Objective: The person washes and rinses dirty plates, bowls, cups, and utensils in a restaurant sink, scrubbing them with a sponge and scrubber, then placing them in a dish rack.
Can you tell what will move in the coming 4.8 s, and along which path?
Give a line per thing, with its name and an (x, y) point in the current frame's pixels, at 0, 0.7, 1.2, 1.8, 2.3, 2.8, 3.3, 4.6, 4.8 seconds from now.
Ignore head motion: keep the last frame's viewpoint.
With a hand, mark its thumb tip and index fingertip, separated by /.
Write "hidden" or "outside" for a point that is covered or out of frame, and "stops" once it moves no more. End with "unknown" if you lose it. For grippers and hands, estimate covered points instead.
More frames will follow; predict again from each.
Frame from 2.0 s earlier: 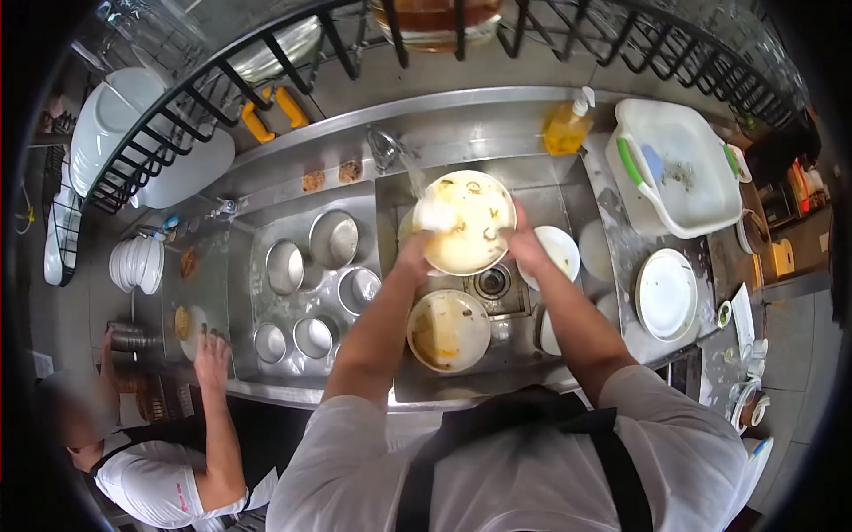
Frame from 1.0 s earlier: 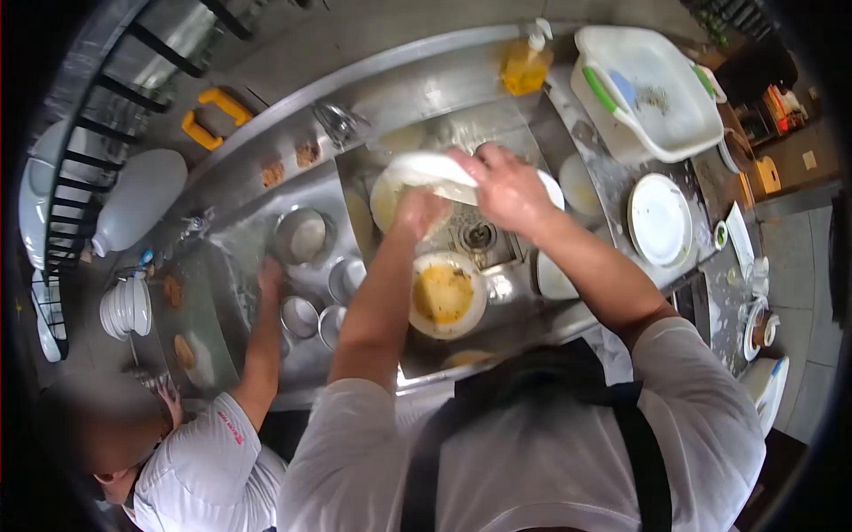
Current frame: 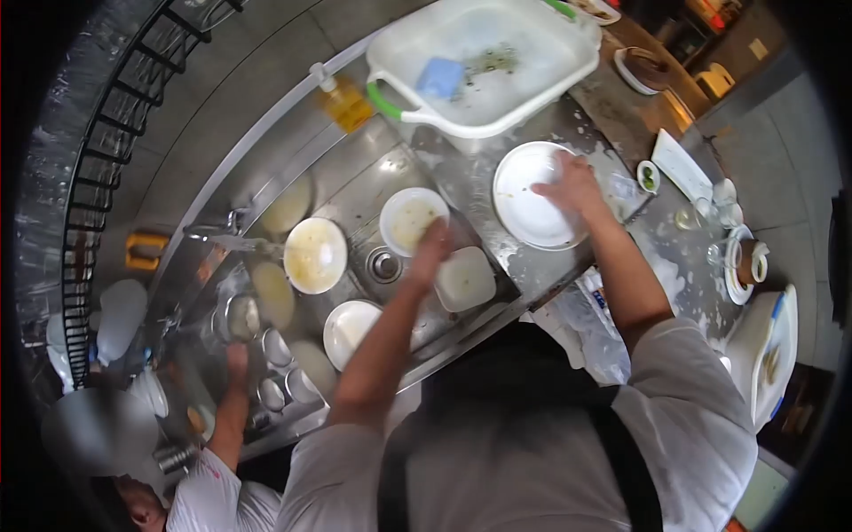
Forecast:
small round white plate: (539, 194) (396, 258) (403, 240) (412, 219) stops
large round white plate with food specks: hidden (542, 195) (396, 237) (256, 259) (303, 263) (357, 337) stops
rectangular white plate: (682, 166) (682, 166) (682, 166) (682, 166) (682, 166) (682, 166) (679, 163) (304, 240) (289, 235)
stainless steel pot: hidden hidden hidden hidden hidden hidden hidden (609, 122) (573, 150)
left hand: (440, 233)/(435, 226) (382, 269)/(379, 262) (344, 252)/(371, 246) (245, 268)/(243, 251) (303, 269)/(305, 255) (338, 305)/(336, 293) (436, 259)/(421, 236) (279, 244)/(290, 235) (268, 237)/(278, 229)
right hand: (543, 183)/(563, 155) (594, 201)/(613, 188) (445, 247)/(446, 220) (308, 251)/(305, 253) (324, 249)/(311, 228) (397, 303)/(390, 292) (680, 193)/(669, 135) (620, 147)/(620, 139) (583, 187)/(582, 180)

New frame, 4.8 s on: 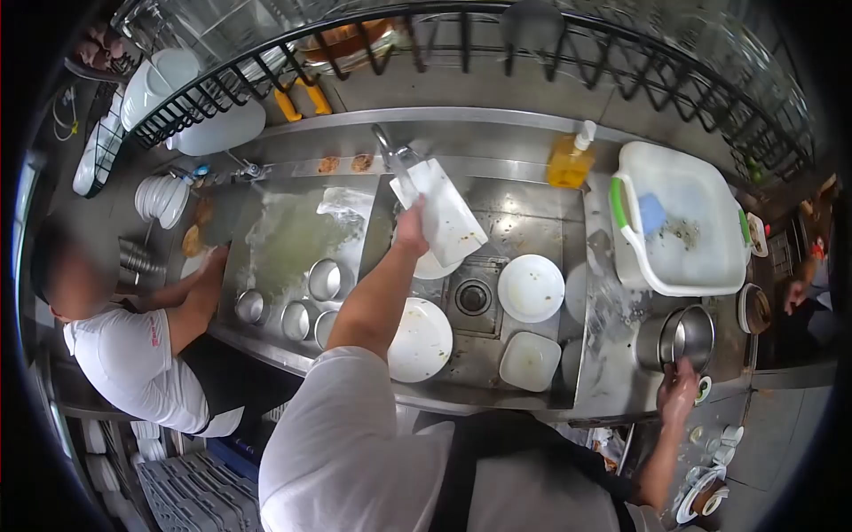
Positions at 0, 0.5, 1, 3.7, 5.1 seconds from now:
rectangular white plate: (438, 213) (423, 192) (424, 202) hidden hidden
left hand: (421, 198)/(430, 198) (415, 179)/(416, 178) (395, 184)/(406, 177) (397, 216)/(403, 214) (427, 183)/(437, 182)
right hand: (673, 370)/(676, 366) (432, 301)/(411, 282) (447, 287)/(443, 261) (715, 476)/(736, 474) (647, 363)/(650, 352)

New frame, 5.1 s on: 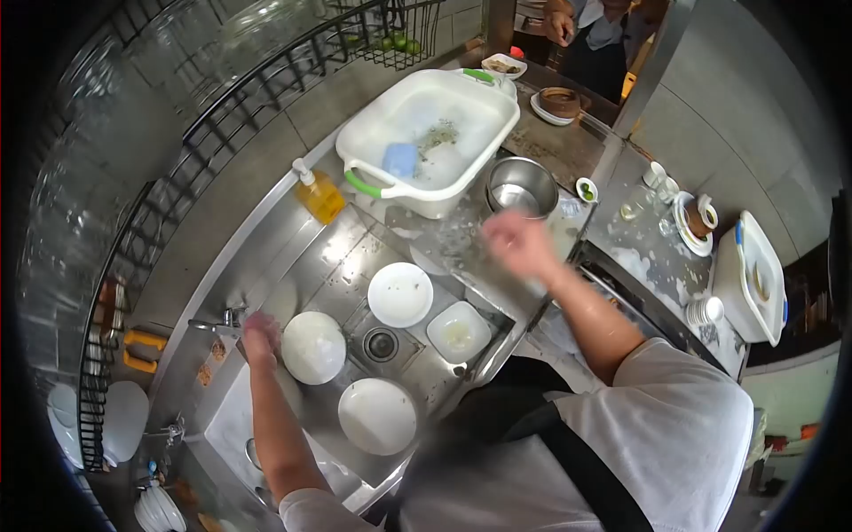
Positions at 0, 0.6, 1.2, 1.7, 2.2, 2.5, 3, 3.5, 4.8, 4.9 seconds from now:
round bamboo steamer basket: (559, 101) (558, 101) (583, 129) (399, 327) (437, 292) (475, 278) (439, 295) (420, 318) (422, 308) (426, 311)
perforated metal steamer disc: hidden hidden hidden hidden hidden hidden (429, 296) (418, 315) (555, 237) (580, 214)
left hand: (260, 318)/(265, 310) (402, 303)/(406, 306) (474, 240)/(469, 234) (440, 357)/(431, 349) (477, 331)/(458, 328) (507, 313)/(489, 312) (387, 327)/(400, 281) (363, 299)/(396, 282) (435, 329)/(406, 308) (432, 330)/(407, 308)
right hand: (495, 239)/(488, 232) (566, 96)/(576, 94) (604, 118)/(582, 112) (427, 310)/(385, 342) (476, 251)/(428, 263) (494, 250)/(458, 255) (457, 294)/(449, 272) (450, 321)/(436, 303) (578, 231)/(558, 199) (599, 213)/(589, 187)

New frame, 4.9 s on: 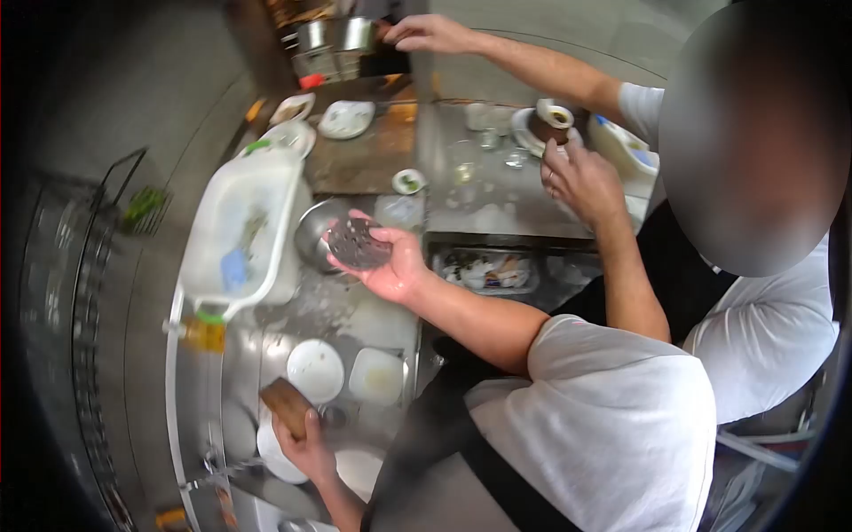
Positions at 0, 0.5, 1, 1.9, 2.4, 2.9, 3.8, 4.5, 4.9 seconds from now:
round bamboo steamer basket: (288, 406) (288, 395) (266, 511) hidden hidden hidden hidden hidden hidden
perforated metal steamer disc: (359, 243) (593, 101) hidden hidden hidden hidden hidden hidden hidden
square white dish with green specks: (346, 120) (346, 120) (346, 120) (356, 116) (269, 352) (243, 461) (335, 384) (376, 380) (376, 380)
left hand: (309, 414)/(283, 405) (308, 398)/(286, 393) (277, 497)/(261, 506) (298, 491)/(289, 498) (241, 425)/(255, 398) (228, 477)/(230, 472) (228, 445)/(217, 437) (359, 387)/(349, 394) (339, 403)/(326, 410)
right hand: (377, 229)/(356, 210) (593, 107)/(594, 107) (490, 131)/(487, 113) (369, 120)/(365, 121) (275, 325)/(265, 313) (242, 446)/(241, 434) (340, 367)/(327, 353) (364, 203)/(363, 209) (289, 122)/(285, 104)

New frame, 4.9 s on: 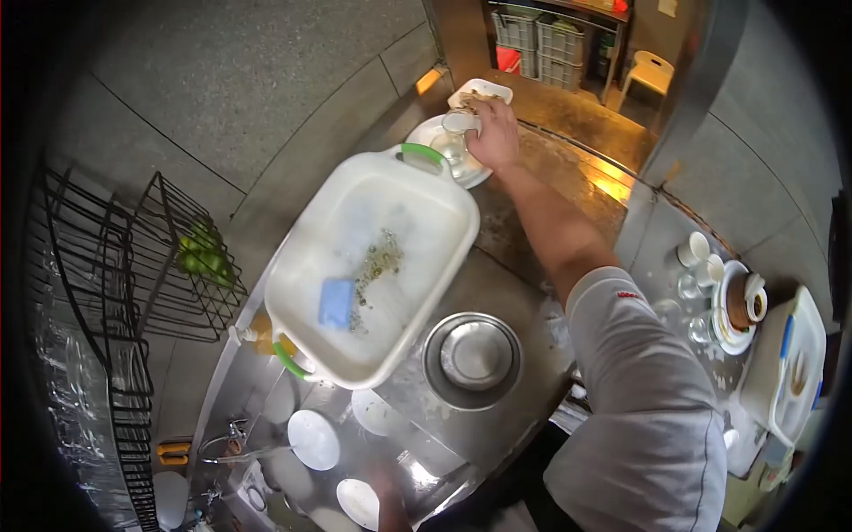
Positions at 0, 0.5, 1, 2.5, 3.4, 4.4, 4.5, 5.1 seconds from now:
clear drinking glass: (458, 138) (453, 137) (474, 144) (674, 378) hidden (680, 350) stops
square white dish with brown scraps: (481, 96) (481, 96) (481, 96) (481, 96) (481, 100) (574, 462) (579, 452) (562, 424)
left hand: (388, 457)/(373, 451) (393, 499)/(383, 491) (376, 498)/(366, 492) (358, 401)/(340, 379) (429, 325)/(412, 319) (564, 464)/(568, 456) (569, 456)/(570, 446) (569, 434)/(567, 423)
right hand: (475, 133)/(477, 103) (461, 171)/(455, 159) (483, 171)/(490, 162) (667, 407)/(678, 398) (495, 109)/(490, 106) (597, 493)/(599, 475) (578, 487)/(575, 473) (582, 430)/(578, 418)

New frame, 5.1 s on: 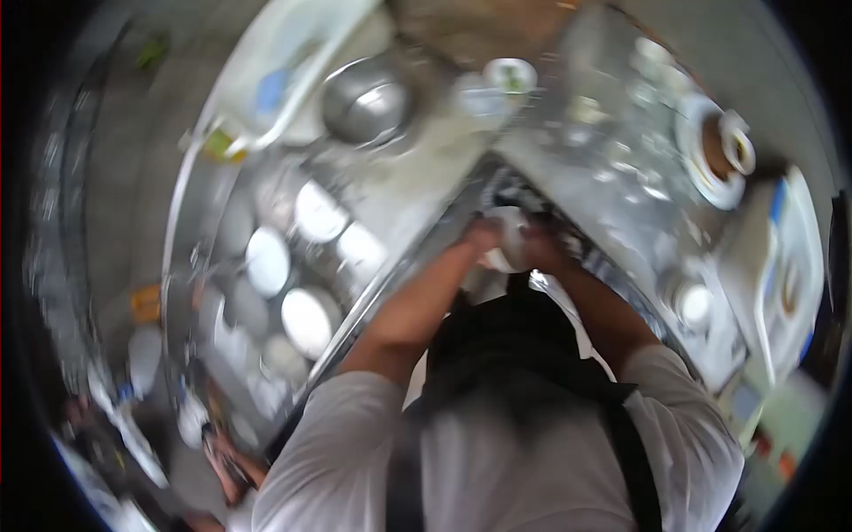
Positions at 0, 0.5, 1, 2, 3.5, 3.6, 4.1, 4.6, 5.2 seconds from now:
square white dish with brown scraps: (505, 239) (328, 273) (352, 252) stops
round white plate with pale residue: outside outside outside outside hidden hidden (293, 321) stops
round white plate with brown stains: hidden hidden hidden hidden outside outside outside (275, 216) (267, 250)
left hand: (506, 243)/(507, 234) (311, 269)/(321, 265) (361, 253)/(348, 252) (281, 319)/(275, 325) (335, 240)/(332, 234) (335, 239)/(332, 233) (336, 245)/(333, 236) (333, 240)/(332, 229) (275, 304)/(275, 298)
right hand: (522, 244)/(517, 227) (335, 273)/(331, 252) outside outside outside outside outside (336, 194)/(333, 159) (291, 254)/(286, 243)

